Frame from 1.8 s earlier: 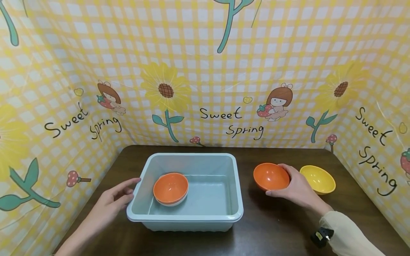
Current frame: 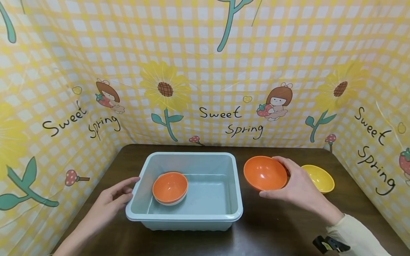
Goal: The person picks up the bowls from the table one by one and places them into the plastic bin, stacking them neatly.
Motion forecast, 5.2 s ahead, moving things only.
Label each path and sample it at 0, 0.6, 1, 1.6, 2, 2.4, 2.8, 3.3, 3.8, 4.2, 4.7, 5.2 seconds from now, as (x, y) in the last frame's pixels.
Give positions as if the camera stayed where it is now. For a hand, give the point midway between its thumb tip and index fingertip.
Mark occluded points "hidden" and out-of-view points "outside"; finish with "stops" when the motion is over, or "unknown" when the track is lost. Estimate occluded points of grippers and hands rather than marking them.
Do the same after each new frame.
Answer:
orange plastic bowl: (265, 174) (262, 171) (255, 170) (241, 169) (229, 167) (222, 168) (212, 167) (202, 165) (195, 166) (189, 165) (185, 165) (179, 164)
right hand: (257, 173) (254, 170) (247, 169) (234, 169) (222, 167) (215, 168) (206, 167) (196, 166) (190, 166) (185, 164) (182, 164) (176, 163)

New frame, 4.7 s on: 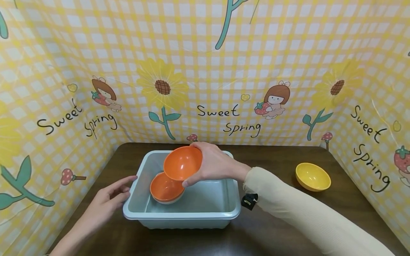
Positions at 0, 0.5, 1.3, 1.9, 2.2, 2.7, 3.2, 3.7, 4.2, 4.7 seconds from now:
orange plastic bowl: (183, 164) (177, 162) (171, 164) (168, 166) (168, 169) (167, 173) (167, 176) (166, 179) stops
right hand: (179, 163) (174, 161) (168, 163) (166, 166) (167, 167) (165, 173) (165, 175) (164, 177) stops

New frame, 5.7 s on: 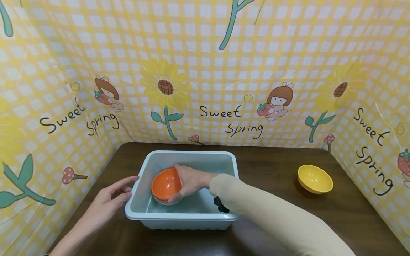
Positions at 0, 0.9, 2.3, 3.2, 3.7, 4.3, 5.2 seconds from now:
right hand: (164, 183) (165, 179) (179, 179) (194, 181) (202, 182) (219, 186) (240, 193)

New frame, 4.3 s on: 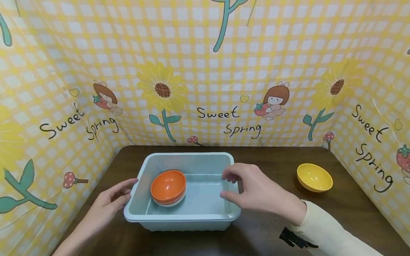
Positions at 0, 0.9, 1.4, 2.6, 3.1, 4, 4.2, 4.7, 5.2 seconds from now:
right hand: (215, 186) (237, 193) (247, 195) (281, 183) (297, 181) (309, 176) stops

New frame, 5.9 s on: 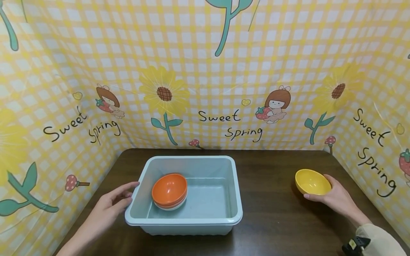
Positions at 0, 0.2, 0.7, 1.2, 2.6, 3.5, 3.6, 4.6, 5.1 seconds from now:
yellow plastic bowl: (313, 183) (312, 184) (311, 185) (311, 184) (300, 183) (290, 181) (288, 181) (273, 178) (266, 177)
right hand: (307, 182) (307, 182) (304, 183) (304, 182) (292, 181) (282, 180) (280, 180) (266, 178) (259, 176)

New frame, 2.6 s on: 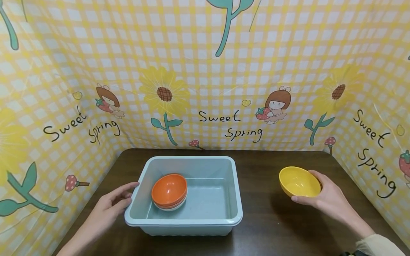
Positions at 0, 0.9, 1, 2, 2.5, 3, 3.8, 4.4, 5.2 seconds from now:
yellow plastic bowl: (300, 183) (290, 181) (289, 181) (274, 179) (267, 178) (258, 175) (240, 173) (226, 171) (206, 167)
right hand: (292, 182) (282, 180) (280, 180) (266, 178) (259, 176) (251, 174) (234, 173) (219, 171) (201, 167)

